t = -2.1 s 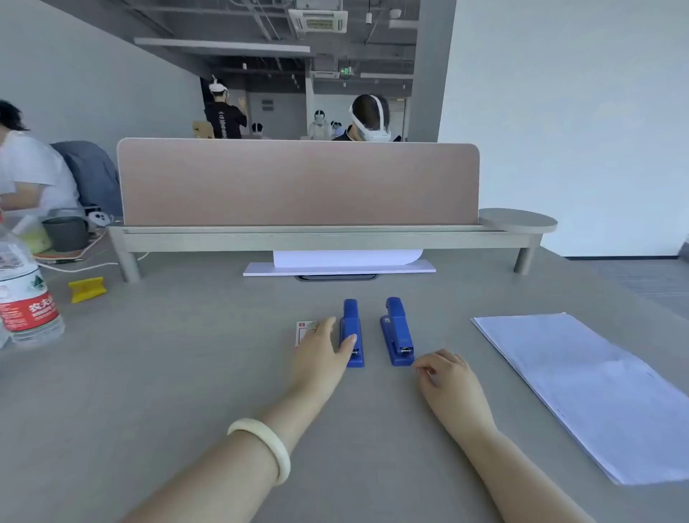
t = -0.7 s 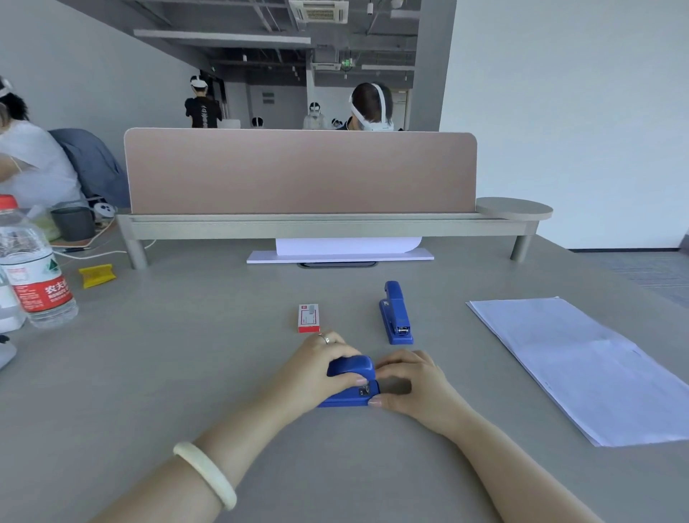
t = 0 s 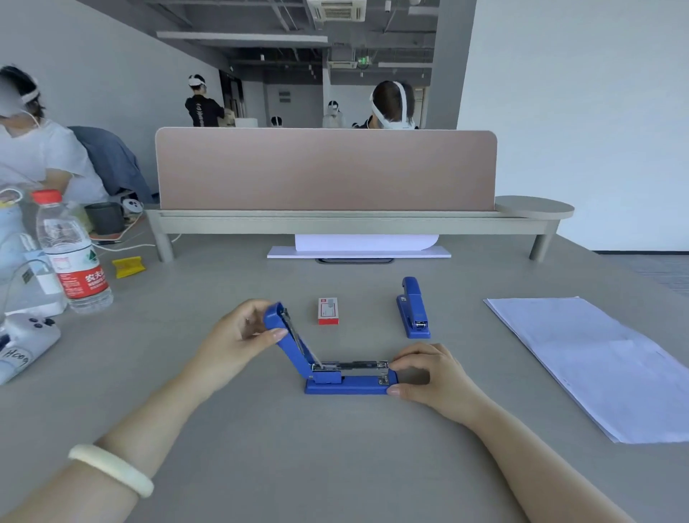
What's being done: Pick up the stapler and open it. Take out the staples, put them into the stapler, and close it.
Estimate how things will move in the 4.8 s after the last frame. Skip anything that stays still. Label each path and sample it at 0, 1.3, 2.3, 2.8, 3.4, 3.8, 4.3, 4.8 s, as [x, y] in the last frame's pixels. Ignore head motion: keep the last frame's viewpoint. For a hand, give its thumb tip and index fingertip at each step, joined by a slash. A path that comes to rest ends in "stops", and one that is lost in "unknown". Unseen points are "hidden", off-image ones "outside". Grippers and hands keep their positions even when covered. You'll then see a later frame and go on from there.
red and white staple box: [328, 311] [328, 311] [349, 316] stops
left hand: [285, 334]/[285, 318] [330, 315]/[314, 314] [337, 321]/[334, 295] [334, 311]/[329, 312] [327, 313]/[327, 313] [331, 315]/[329, 314] stops
right hand: [387, 390]/[386, 372] [387, 331]/[380, 338] [369, 314]/[365, 309] [370, 311]/[363, 308] [372, 315]/[377, 315] [368, 320]/[372, 324] [369, 320]/[372, 323] [384, 327]/[377, 336]

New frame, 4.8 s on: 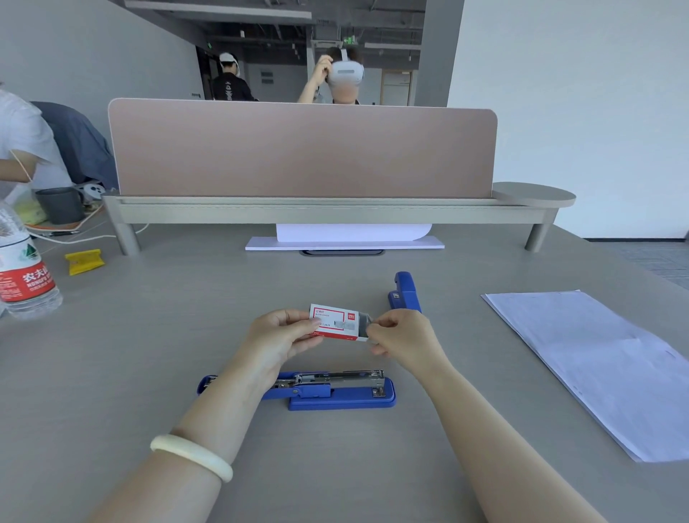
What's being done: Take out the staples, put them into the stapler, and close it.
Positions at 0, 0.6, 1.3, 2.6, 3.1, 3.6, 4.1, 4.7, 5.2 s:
blue stapler: [322, 391] [322, 391] [322, 391] [322, 391] [341, 394] [344, 396] [344, 396] [310, 385] [311, 386]
red and white staple box: [336, 321] [320, 322] [285, 338] stops
strip of metal staples: [365, 324] [373, 320] [357, 326] [345, 354] [372, 373] [373, 375] [370, 376] hidden hidden
left hand: [319, 322]/[317, 320] [302, 321]/[299, 320] [311, 306]/[307, 300] [350, 358]/[353, 356] [371, 368]/[372, 360] [371, 373]/[374, 363] [369, 376]/[372, 362] [249, 408]/[252, 379] [241, 378]/[239, 359]
right hand: [376, 331]/[368, 340] [390, 327]/[382, 336] [366, 325]/[364, 337] [390, 373]/[384, 372] [379, 393]/[381, 383] [379, 393]/[377, 382] [378, 393]/[378, 384] stops

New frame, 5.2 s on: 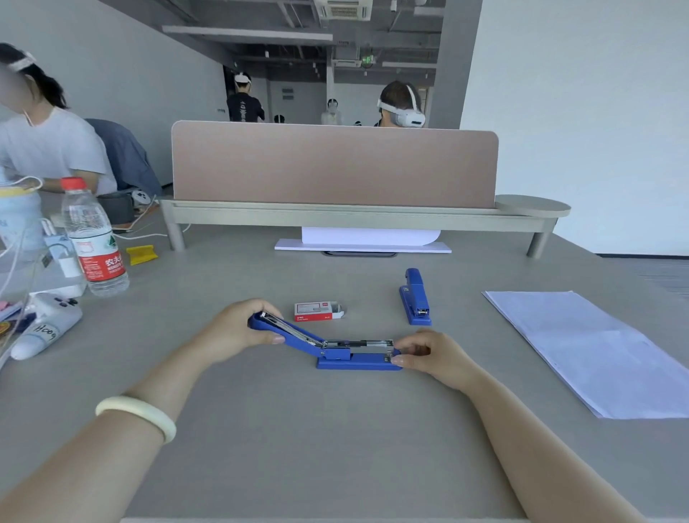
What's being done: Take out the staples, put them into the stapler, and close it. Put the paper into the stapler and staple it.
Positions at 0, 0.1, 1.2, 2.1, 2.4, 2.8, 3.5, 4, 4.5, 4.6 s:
blue stapler: [335, 353] [336, 352] [345, 347] [359, 345] [366, 347] [374, 350] [377, 349] [382, 344] [373, 349] [368, 353]
white sheet of paper: [590, 349] [590, 349] [590, 349] [590, 349] [590, 349] [590, 349] [609, 349] [629, 345] [588, 329] [565, 357]
left hand: [281, 341]/[280, 325] [284, 335]/[283, 317] [335, 310]/[339, 288] [368, 324]/[376, 309] [374, 331]/[385, 316] [378, 339]/[392, 317] [387, 341]/[387, 304] [398, 350]/[389, 309] [374, 344]/[376, 334] [368, 349]/[371, 341]
right hand: [390, 359]/[392, 354] [391, 360]/[392, 354] [390, 358]/[393, 351] [390, 359]/[394, 353] [393, 360]/[391, 355] [396, 361]/[397, 353] [515, 337]/[537, 335] [566, 329]/[567, 332] [574, 344]/[549, 327] [553, 389]/[521, 363]

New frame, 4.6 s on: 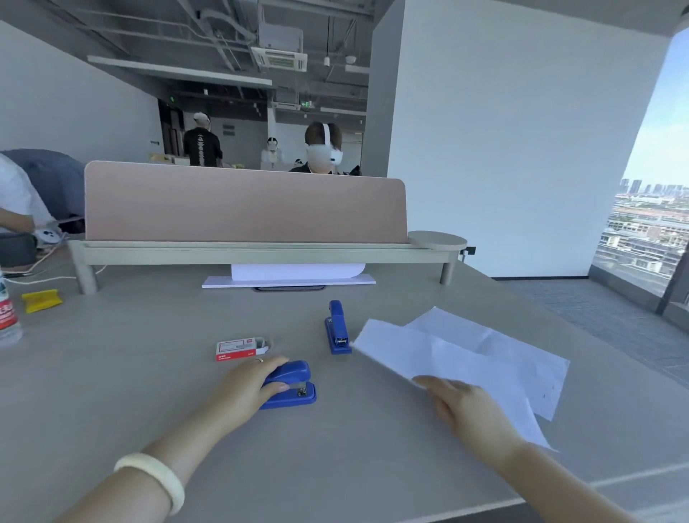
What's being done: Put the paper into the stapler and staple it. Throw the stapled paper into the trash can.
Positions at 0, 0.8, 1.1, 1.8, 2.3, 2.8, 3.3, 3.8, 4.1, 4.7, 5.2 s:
blue stapler: [287, 385] [251, 405] [254, 396] [248, 395] [260, 405] [265, 404] [260, 386] [207, 392] stops
white sheet of paper: [452, 370] [360, 432] [358, 436] [367, 427] [368, 425] [367, 419] [380, 426] [391, 435] [399, 432] [399, 432] [364, 344]
left hand: [286, 381]/[290, 373] [252, 404]/[259, 391] [255, 394]/[265, 380] [276, 351]/[276, 342] [296, 358]/[297, 348] [288, 364]/[296, 349] [268, 386]/[275, 369] [243, 433]/[271, 414] [288, 428]/[300, 403] [303, 421]/[315, 405] [312, 311]/[294, 325]
right hand: [442, 399]/[417, 379] [383, 466]/[364, 467] [355, 399]/[342, 398] [335, 379]/[333, 356] [339, 385]/[333, 362] [341, 383]/[333, 360] [343, 385]/[337, 364] [326, 425]/[316, 397] [334, 431]/[323, 415] [342, 413]/[330, 412] [485, 249]/[411, 275]

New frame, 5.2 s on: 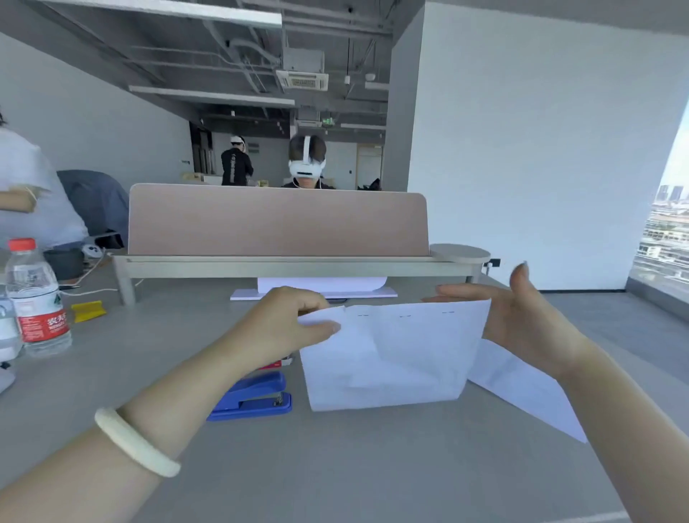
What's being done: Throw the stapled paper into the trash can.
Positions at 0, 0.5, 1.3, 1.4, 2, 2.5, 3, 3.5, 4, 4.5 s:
white sheet of paper: [390, 356] [374, 352] [374, 373] [373, 374] [376, 358] [359, 337] [382, 402] [464, 426] outside outside
left hand: [338, 324]/[321, 337] [333, 310]/[337, 309] [327, 321]/[333, 322] [327, 320]/[334, 323] [332, 369]/[336, 349] [319, 324]/[322, 313] [311, 350]/[335, 358] [412, 341]/[418, 360] [667, 450]/[649, 461] outside
right hand: [507, 265]/[434, 290] [426, 295]/[413, 316] [441, 311]/[435, 333] [439, 308]/[432, 330] [442, 294]/[438, 325] [413, 323]/[399, 315] [452, 325]/[418, 343] [500, 383]/[498, 362] outside outside

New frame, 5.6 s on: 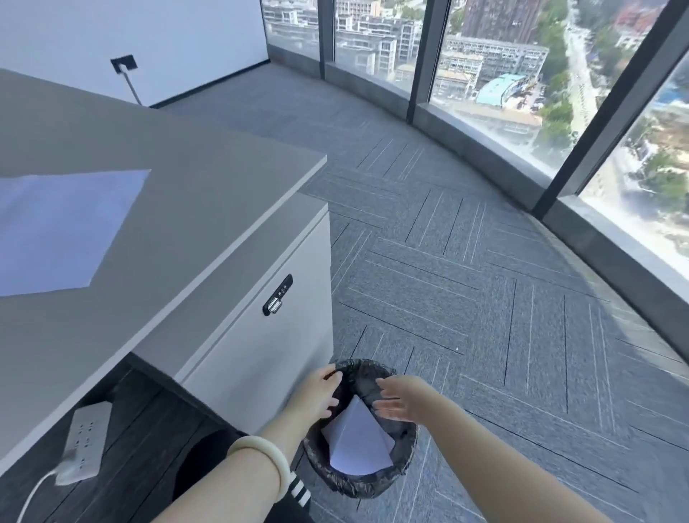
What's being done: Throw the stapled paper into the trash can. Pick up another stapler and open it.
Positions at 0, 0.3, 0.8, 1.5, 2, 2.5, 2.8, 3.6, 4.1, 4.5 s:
left hand: [339, 372]/[334, 362] [324, 329]/[328, 314] outside unknown
right hand: [375, 384]/[379, 384] [362, 334]/[360, 336] outside outside outside outside outside outside outside outside

